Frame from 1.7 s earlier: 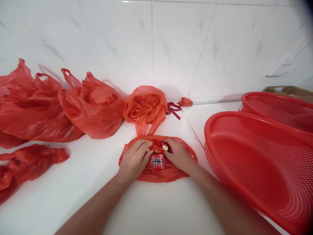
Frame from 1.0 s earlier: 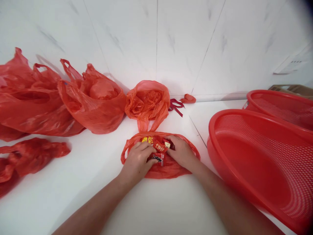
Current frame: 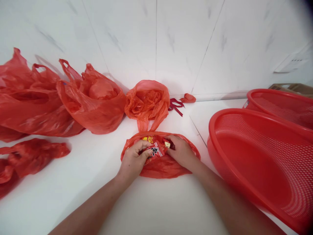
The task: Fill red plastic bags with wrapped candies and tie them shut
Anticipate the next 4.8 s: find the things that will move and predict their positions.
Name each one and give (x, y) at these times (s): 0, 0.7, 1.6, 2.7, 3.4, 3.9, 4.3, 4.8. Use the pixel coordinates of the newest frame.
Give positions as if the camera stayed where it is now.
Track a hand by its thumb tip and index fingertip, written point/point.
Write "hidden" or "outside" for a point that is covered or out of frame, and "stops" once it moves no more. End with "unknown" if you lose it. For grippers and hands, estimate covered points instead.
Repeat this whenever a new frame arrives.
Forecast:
red date packet with black character: (155, 151) (154, 151) (156, 151) (153, 156) (153, 158) (154, 158) (154, 156) (153, 152)
left hand: (150, 150)/(152, 148) (149, 150)/(151, 148) (151, 151)/(154, 145) (152, 150)/(152, 140) (151, 148)/(150, 141) (153, 151)/(152, 143) (153, 149)/(152, 142) (149, 147)/(148, 141)
right hand: (167, 147)/(163, 140) (168, 145)/(164, 144) (166, 149)/(168, 155) (161, 149)/(166, 157) (162, 153)/(168, 158) (163, 154)/(167, 158) (163, 151)/(168, 158) (158, 155)/(168, 158)

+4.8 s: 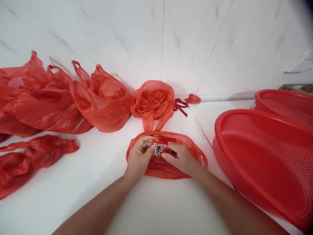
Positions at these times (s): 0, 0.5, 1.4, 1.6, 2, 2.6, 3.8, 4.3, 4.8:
left hand: (155, 145)/(154, 139) (155, 145)/(154, 139) (154, 146)/(153, 138) (153, 147)/(153, 138) (152, 149)/(153, 138) (152, 146)/(153, 139) (158, 149)/(155, 139) (159, 150)/(156, 139) (160, 153)/(158, 138)

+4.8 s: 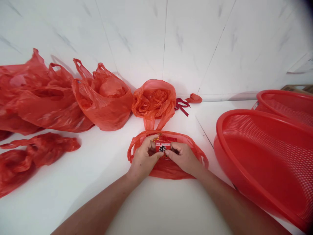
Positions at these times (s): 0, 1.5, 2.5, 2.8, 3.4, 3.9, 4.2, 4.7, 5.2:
red date packet with black character: (163, 149) (162, 146) (162, 146) (161, 143) (168, 147) (164, 150) (165, 151) (166, 151) (164, 157)
left hand: (161, 152)/(159, 137) (160, 149)/(154, 132) (162, 150)/(159, 137) (157, 148)/(153, 135) (159, 151)/(160, 138) (160, 148)/(157, 155) (161, 149)/(158, 157) (161, 150)/(160, 150) (155, 150)/(158, 136)
right hand: (167, 151)/(173, 156) (165, 157)/(175, 158) (164, 156)/(172, 161) (166, 152)/(171, 154) (169, 150)/(174, 160) (168, 150)/(170, 158) (169, 151)/(171, 160) (170, 146)/(172, 150) (167, 150)/(170, 153)

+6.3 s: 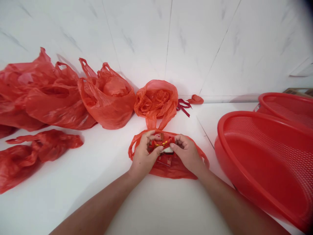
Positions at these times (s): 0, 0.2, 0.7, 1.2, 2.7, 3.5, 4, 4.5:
red favor pouch with gold print: (163, 146) (163, 148) (166, 137) (162, 134) (162, 107) (160, 92) (160, 94) (139, 95)
left hand: (161, 147)/(156, 133) (159, 144)/(155, 135) (161, 146)/(154, 131) (150, 141)/(153, 132) (159, 112)/(161, 111) (156, 101)/(158, 106) (156, 102)/(157, 99) (138, 103)/(139, 102)
right hand: (171, 144)/(175, 147) (170, 145)/(173, 147) (170, 144)/(169, 139) (177, 141)/(173, 131) (169, 106)/(167, 114) (169, 90)/(172, 102) (166, 97)/(162, 101) (160, 133)/(159, 138)

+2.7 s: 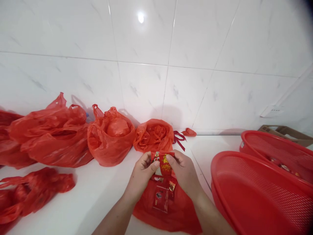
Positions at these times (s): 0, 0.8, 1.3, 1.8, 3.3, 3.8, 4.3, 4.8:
red favor pouch with gold print: (163, 164) (161, 153) (161, 152) (146, 151) (148, 161) (149, 161) (149, 161) (152, 165)
pink and gold candy with round logo: (159, 180) (159, 180) (159, 180) (155, 176) (158, 168) (160, 168) (160, 167) (163, 162)
left hand: (159, 161)/(161, 157) (157, 152)/(158, 155) (157, 153)/(157, 148) (142, 153)/(142, 150) (153, 164)/(150, 159) (154, 163)/(152, 159) (155, 162)/(152, 158) (154, 161)/(155, 159)
right hand: (168, 155)/(166, 161) (168, 143)/(170, 153) (165, 148)/(162, 149) (158, 175)/(157, 180) (162, 166)/(159, 167) (162, 165)/(160, 168) (164, 164)/(162, 165) (168, 169)/(166, 167)

